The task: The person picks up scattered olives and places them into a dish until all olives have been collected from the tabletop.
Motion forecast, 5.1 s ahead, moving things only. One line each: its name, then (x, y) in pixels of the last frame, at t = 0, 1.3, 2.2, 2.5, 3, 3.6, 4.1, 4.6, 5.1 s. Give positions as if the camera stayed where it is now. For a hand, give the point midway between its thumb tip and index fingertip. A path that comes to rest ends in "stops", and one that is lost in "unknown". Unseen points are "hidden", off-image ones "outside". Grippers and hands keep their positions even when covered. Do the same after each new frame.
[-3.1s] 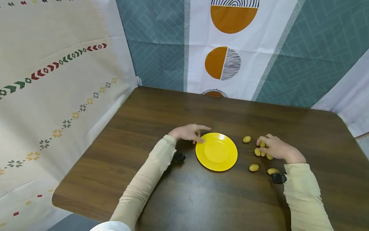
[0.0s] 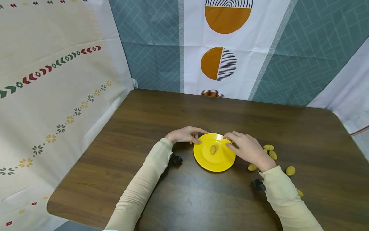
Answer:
yellow-green olive: (268, 148) (263, 146) (262, 138) (262, 131) (260, 128) (241, 133) (229, 137) (227, 138) (221, 153)
right hand: (224, 143) (258, 150) (259, 140) (258, 133) (257, 130) (238, 136) (226, 140) stops

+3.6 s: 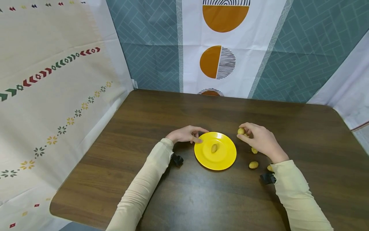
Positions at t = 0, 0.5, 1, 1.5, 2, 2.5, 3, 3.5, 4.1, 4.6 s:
yellow-green olive: (241, 131) (229, 135) (227, 136) (222, 152) stops
yellow-green olive: (267, 151) (267, 151) (267, 151) (267, 151) (267, 151) (267, 151) (267, 151) (266, 150) (266, 146) (266, 137)
right hand: (238, 133) (226, 138) (225, 139) (226, 139) (236, 137) (245, 140) (257, 149) (263, 153) (262, 147) (262, 138)

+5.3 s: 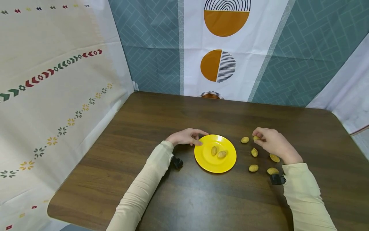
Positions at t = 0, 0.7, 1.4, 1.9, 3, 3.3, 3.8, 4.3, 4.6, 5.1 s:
yellow-green olive: (256, 139) (233, 142) (227, 145) (220, 148) stops
right hand: (252, 140) (230, 145) (225, 148) (227, 149) (255, 149) (262, 151) (263, 152) (267, 154) stops

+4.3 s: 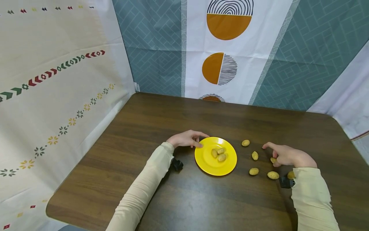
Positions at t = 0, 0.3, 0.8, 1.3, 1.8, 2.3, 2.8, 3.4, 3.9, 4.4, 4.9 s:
yellow-green olive: (274, 160) (275, 159) (272, 154) (266, 147) (254, 146) (245, 144) (230, 147) (225, 150) stops
right hand: (268, 157) (268, 156) (268, 158) (262, 150) (250, 149) (241, 148) (228, 151) (222, 154) (224, 153) (233, 149) (250, 146)

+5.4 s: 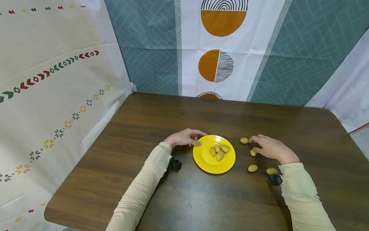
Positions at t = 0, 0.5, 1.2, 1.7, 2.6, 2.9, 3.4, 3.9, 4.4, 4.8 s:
yellow-green olive: (253, 152) (252, 154) (252, 141) (252, 139) (234, 136) (227, 140) (225, 142) (223, 149) stops
right hand: (250, 148) (249, 153) (249, 144) (250, 142) (232, 139) (225, 143) (224, 144) (226, 144) (234, 142) (237, 145)

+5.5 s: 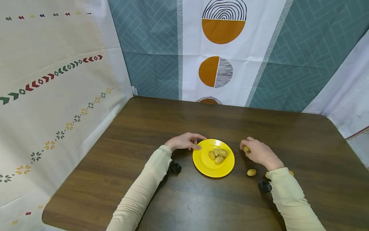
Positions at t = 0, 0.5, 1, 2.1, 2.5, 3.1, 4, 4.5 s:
yellow-green olive: (246, 149) (245, 145) (243, 143) (232, 141) (227, 144) (223, 150) (212, 159) (212, 159)
right hand: (242, 153) (242, 148) (239, 147) (229, 145) (225, 147) (221, 153) stops

